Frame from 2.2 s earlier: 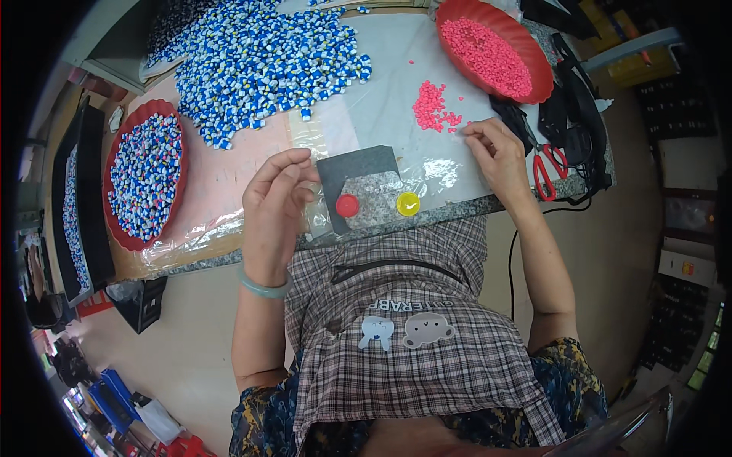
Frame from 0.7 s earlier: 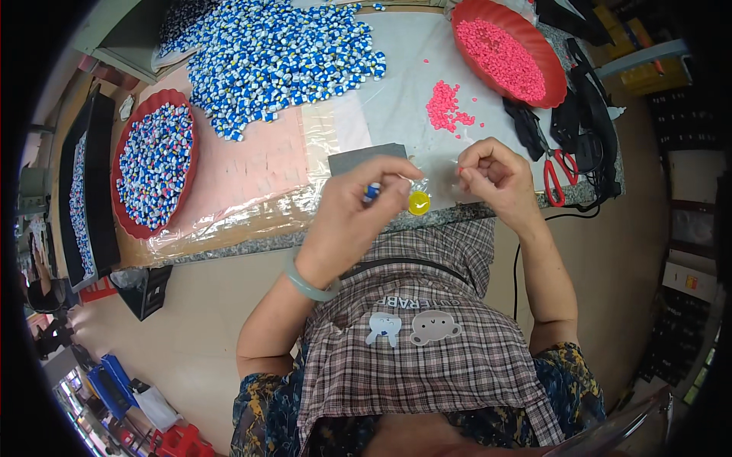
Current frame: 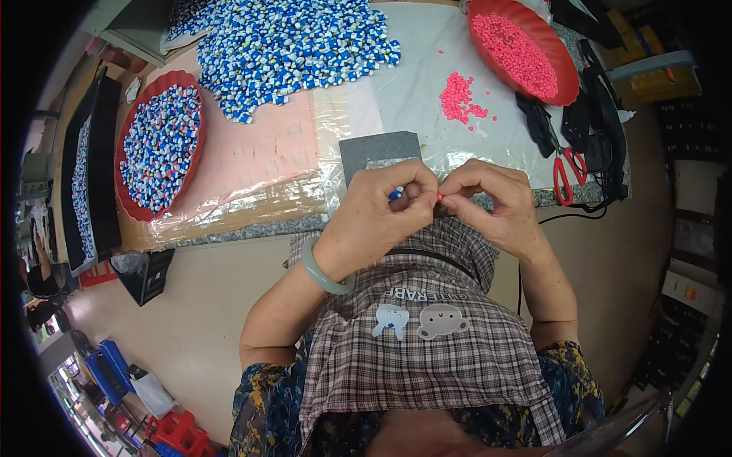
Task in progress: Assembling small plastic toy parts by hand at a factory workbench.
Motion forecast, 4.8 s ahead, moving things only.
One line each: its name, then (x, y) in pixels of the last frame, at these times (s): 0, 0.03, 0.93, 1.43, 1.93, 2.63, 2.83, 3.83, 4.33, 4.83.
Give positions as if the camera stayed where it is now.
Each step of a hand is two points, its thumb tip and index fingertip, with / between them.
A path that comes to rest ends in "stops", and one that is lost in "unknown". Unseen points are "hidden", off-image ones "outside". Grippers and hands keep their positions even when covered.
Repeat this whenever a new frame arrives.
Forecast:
blue and white toy body: (396, 195) (395, 196) (396, 187) (400, 190) (418, 186) (424, 191) (420, 190) hidden hidden hidden
blue and white toy body: hidden hidden hidden hidden hidden hidden hidden (393, 45) (398, 79) (423, 188)
tiny pink plastic part: (440, 198) (440, 198) (442, 198) (438, 195) (433, 191) (433, 191) (426, 194) hidden hidden hidden
tiny pink plastic part: hidden hidden hidden hidden hidden hidden hidden hidden (465, 158) (447, 187)
left hand: (430, 201)/(428, 200) (430, 201)/(428, 200) (387, 181)/(402, 178) (397, 191)/(409, 176) (414, 194)/(420, 177) (418, 196)/(423, 179) (408, 192)/(413, 178) (391, 64)/(389, 60) (411, 87)/(405, 82) (440, 191)/(435, 184)
right hand: (448, 200)/(450, 192) (448, 200)/(450, 192) (454, 196)/(453, 187) (454, 195)/(450, 187) (440, 194)/(441, 186) (433, 193)/(440, 183) (433, 195)/(438, 181) (485, 137)/(488, 133) (469, 160)/(468, 155) (452, 192)/(453, 175)

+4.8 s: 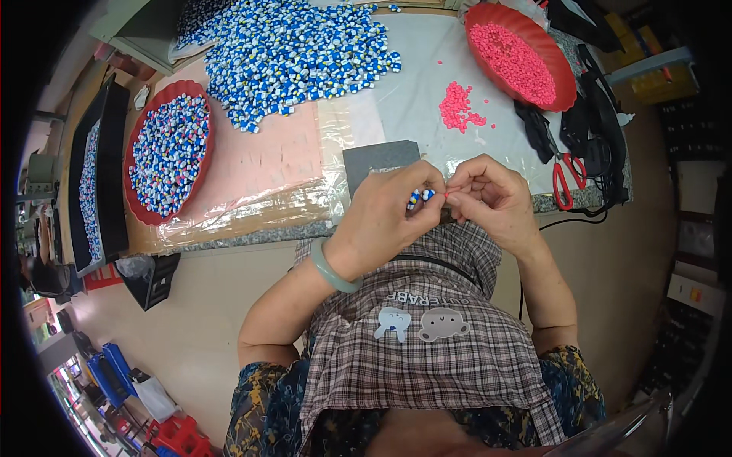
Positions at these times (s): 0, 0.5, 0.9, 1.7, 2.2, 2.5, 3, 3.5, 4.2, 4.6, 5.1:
blue and white toy body: (423, 195) (407, 205) (394, 199) (403, 192) (422, 194) (426, 195) (425, 197) hidden hidden hidden hidden
blue and white toy body: hidden hidden hidden hidden hidden hidden hidden hidden hidden (353, 93) (415, 169)
tiny pink plastic part: hidden hidden hidden hidden hidden hidden hidden hidden hidden (485, 132) (461, 156)
left hand: (439, 198)/(434, 191) (436, 211)/(435, 209) (424, 200)/(432, 196) (393, 193)/(411, 179) (420, 201)/(430, 183) (423, 203)/(430, 182) (421, 204)/(429, 185) (331, 102)/(343, 116) (369, 90)/(361, 83) (377, 89)/(374, 90) (442, 163)/(448, 160)
right hand: (451, 199)/(452, 183) (449, 209)/(451, 202) (458, 200)/(462, 193) (452, 203)/(448, 194) (444, 199)/(443, 189) (441, 195)/(441, 188) (436, 198)/(441, 182) (478, 167)/(474, 162) (502, 130)/(503, 121) (493, 136)/(493, 133) (468, 161)/(473, 150)

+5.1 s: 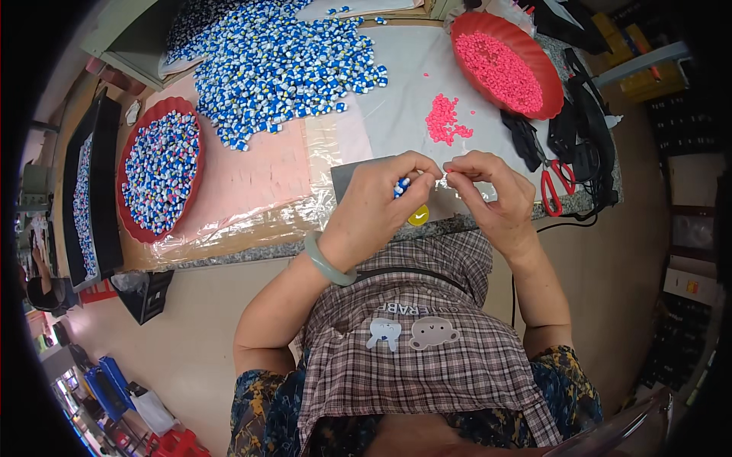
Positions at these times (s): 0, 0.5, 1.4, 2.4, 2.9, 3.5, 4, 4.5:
blue and white toy body: (401, 185) (401, 169) (403, 181) (391, 191) (381, 201) (407, 210) (415, 209) (415, 211)
tiny pink plastic part: (447, 170) (445, 175) (440, 184) (433, 214) (437, 213) (443, 212) (427, 211) (422, 211)
left hand: (428, 178)/(434, 174) (435, 158)/(436, 161) (436, 184)/(431, 187) (396, 199)/(412, 192) (379, 199)/(394, 189) (398, 210)/(413, 198) (413, 214)/(421, 197) (411, 219)/(418, 198)
right hand: (454, 174)/(458, 165) (452, 165)/(450, 140) (448, 186)/(447, 178) (444, 216)/(443, 208) (441, 217)/(439, 209) (445, 214)/(444, 207) (431, 214)/(432, 206) (430, 214)/(432, 206)

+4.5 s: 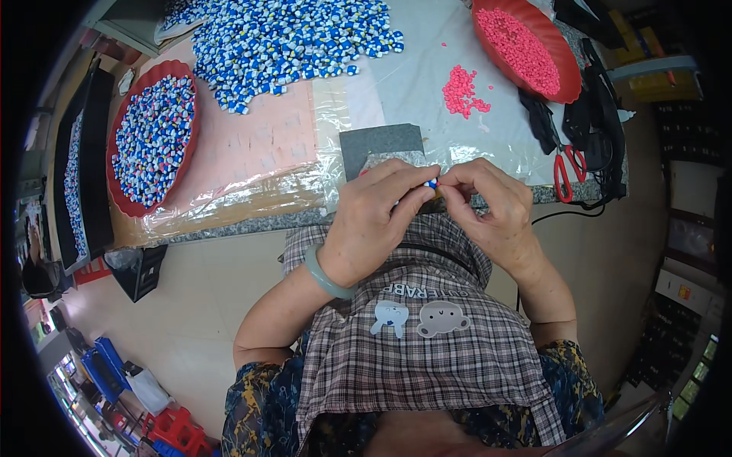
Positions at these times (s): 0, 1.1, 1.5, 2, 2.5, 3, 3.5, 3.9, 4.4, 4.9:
blue and white toy body: (431, 184) (432, 188) (431, 187) (431, 189) (433, 195) (422, 177) (403, 176) (422, 181) stops
left hand: (427, 192)/(435, 170) (429, 197)/(434, 177) (428, 196)/(433, 174) (426, 197)/(434, 175) (427, 199)/(439, 180) (412, 179)/(422, 169) (392, 170)/(409, 167) (413, 180)/(423, 167) (419, 186)/(425, 176) (422, 191)/(429, 172)
right hand: (446, 188)/(451, 180) (446, 193)/(446, 183) (448, 191)/(449, 184) (445, 188)/(446, 183) (443, 192)/(453, 177) (448, 178)/(449, 160) (448, 168)/(446, 151) (435, 188)/(435, 178) (441, 188)/(444, 179) (438, 187)/(438, 183)

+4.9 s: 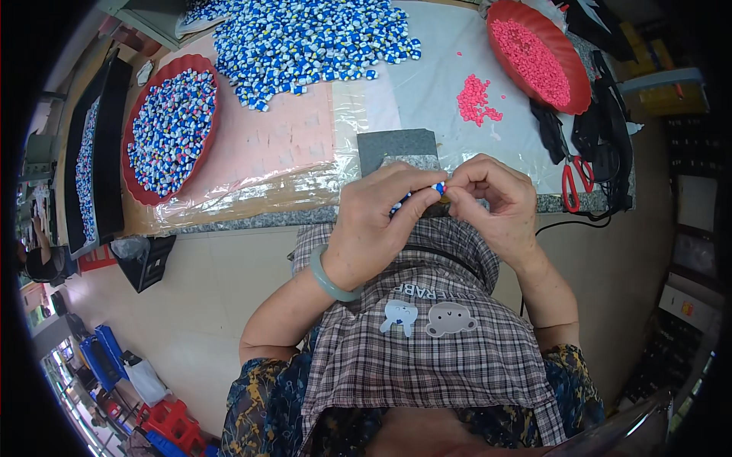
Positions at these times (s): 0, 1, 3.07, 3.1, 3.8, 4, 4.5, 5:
blue and white toy body: hidden hidden (376, 102) (376, 102) (366, 95) (363, 93) (375, 129) (382, 143)
left hand: (435, 194)/(443, 176) (433, 192)/(437, 177) (337, 82)/(348, 60) (336, 82)/(348, 60) (372, 99)/(383, 92) (358, 100)/(368, 90) (370, 132)/(382, 119) (375, 148)/(389, 134)
right hand: (451, 191)/(450, 187) (442, 196)/(457, 184) (506, 165)/(506, 160) (508, 164)/(508, 160) (510, 125)/(511, 117) (504, 123)/(504, 116) (515, 107)/(511, 93) (498, 126)/(498, 119)

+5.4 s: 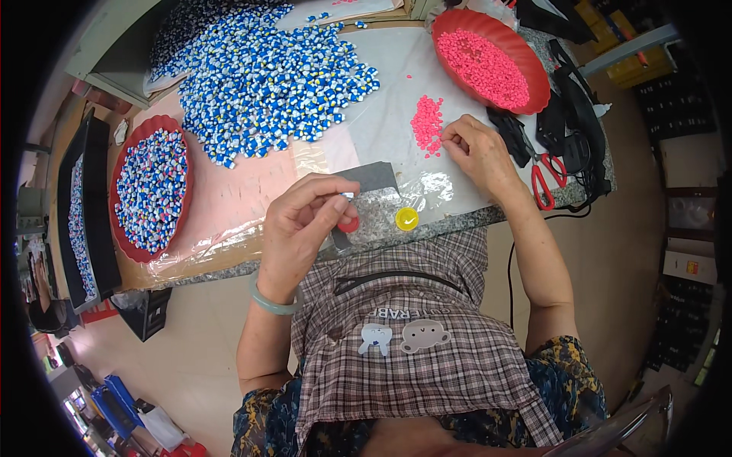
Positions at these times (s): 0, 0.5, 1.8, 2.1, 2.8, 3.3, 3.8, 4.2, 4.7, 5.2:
blue and white toy body: (347, 197) (393, 199) hidden hidden (371, 212) (381, 218) (398, 216) (398, 216) (353, 196) (275, 169)
tiny pink plastic part: (443, 141) (448, 157) (421, 206) (422, 211) (421, 221) (416, 219) (410, 216) (405, 217) (363, 198) hidden
left hand: (342, 200)/(353, 186) (391, 205)/(399, 192) (410, 213)/(416, 209) (417, 215)/(418, 212) (369, 220)/(373, 198) (374, 226)/(379, 208) (393, 227)/(393, 204) (392, 225)/(394, 209) (354, 209)/(360, 188) (298, 153)/(300, 145)
right hand: (450, 140)/(453, 134) (448, 156)/(453, 152) (431, 208)/(433, 202) (430, 209)/(432, 201) (430, 216)/(428, 209) (432, 217)/(428, 211) (418, 216)/(419, 211) (414, 215)/(415, 210) (459, 169)/(461, 160) (445, 153)/(447, 149)

